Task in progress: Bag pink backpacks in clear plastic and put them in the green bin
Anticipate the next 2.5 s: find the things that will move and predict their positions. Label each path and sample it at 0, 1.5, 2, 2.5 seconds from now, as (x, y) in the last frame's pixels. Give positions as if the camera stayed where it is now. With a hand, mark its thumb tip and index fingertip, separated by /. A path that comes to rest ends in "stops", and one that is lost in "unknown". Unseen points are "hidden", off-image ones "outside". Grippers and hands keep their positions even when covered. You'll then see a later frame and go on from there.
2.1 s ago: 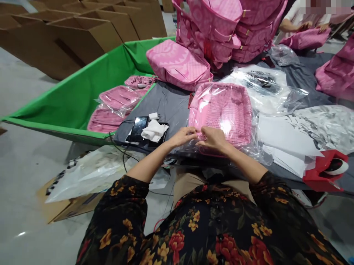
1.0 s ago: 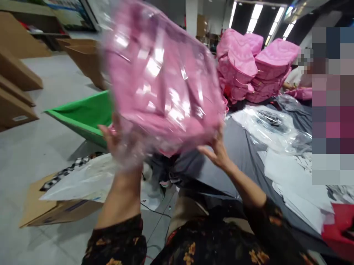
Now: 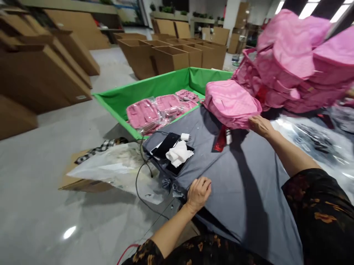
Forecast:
pink shark-pattern backpack: (232, 103) hidden (269, 211) (277, 243)
right hand: (253, 128)/(253, 126) outside outside (323, 232)/(335, 206)

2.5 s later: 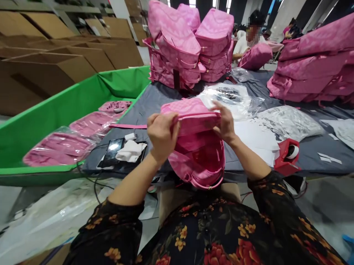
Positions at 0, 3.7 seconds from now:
pink shark-pattern backpack: (194, 140) (185, 135)
right hand: (205, 121)/(208, 109) (206, 178)/(201, 170)

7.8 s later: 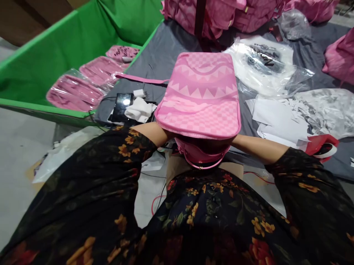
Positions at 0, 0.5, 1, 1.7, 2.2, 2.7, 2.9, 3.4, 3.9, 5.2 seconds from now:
pink shark-pattern backpack: hidden hidden (205, 109) (209, 121) (209, 121) (205, 103) (209, 102) (211, 106) (209, 99) (214, 97)

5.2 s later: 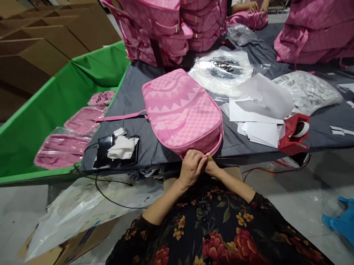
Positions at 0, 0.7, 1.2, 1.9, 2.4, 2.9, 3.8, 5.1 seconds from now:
pink shark-pattern backpack: (183, 114) (182, 116) (182, 115) (171, 118) (170, 114) (166, 115) (165, 112) (165, 112)
small white wrapping paper: hidden hidden hidden hidden (256, 135) (255, 134) (240, 165) (202, 158)
left hand: (207, 158)/(207, 159) (208, 161)/(203, 166) (178, 144)/(158, 133) (183, 179)/(186, 177) (166, 142)/(142, 134) (159, 145)/(136, 134) (231, 159)/(229, 157) (203, 158)/(204, 161)
right hand: (197, 161)/(196, 165) (219, 145)/(219, 141) (208, 147)/(215, 144) (160, 176)/(162, 174) (260, 133)/(262, 134) (258, 132)/(261, 133) (234, 161)/(233, 157) (188, 145)/(197, 148)

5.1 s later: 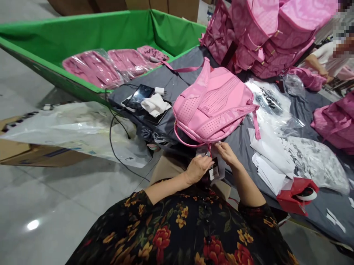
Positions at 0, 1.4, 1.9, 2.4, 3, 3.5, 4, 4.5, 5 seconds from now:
small white wrapping paper: (213, 160) (216, 161) (203, 154) (205, 155) (203, 155) (204, 156) (203, 159) (209, 159) (211, 162)
left hand: (214, 161)/(211, 164) (209, 146)/(206, 143) (204, 147)/(202, 146) (207, 145)/(204, 145) (205, 146)/(204, 147) (206, 149)/(207, 145) unknown
right hand: (212, 142)/(214, 150) (216, 142)/(216, 145) (203, 148)/(202, 147) (209, 153)/(205, 151) (204, 150)/(205, 149) (205, 149)/(206, 149) (207, 146)/(207, 149) (209, 145)/(209, 149) (284, 185)/(279, 186)

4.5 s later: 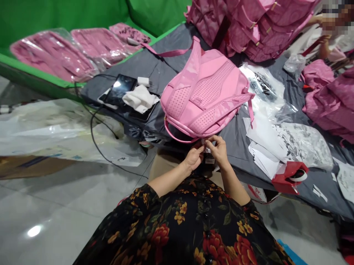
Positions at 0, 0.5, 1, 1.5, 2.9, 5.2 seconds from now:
pink shark-pattern backpack: (204, 94) (204, 94) (204, 94) (204, 94) (204, 94) (205, 136)
left hand: (208, 144)/(207, 139) (209, 146)/(202, 146) (209, 147)/(202, 145) (210, 147)/(205, 147) (207, 142)/(204, 142) unknown
right hand: (206, 139)/(207, 143) (280, 171)/(274, 172) (296, 185)/(292, 190) (261, 163)/(259, 172) (206, 140)/(206, 150) (182, 70)/(175, 57)

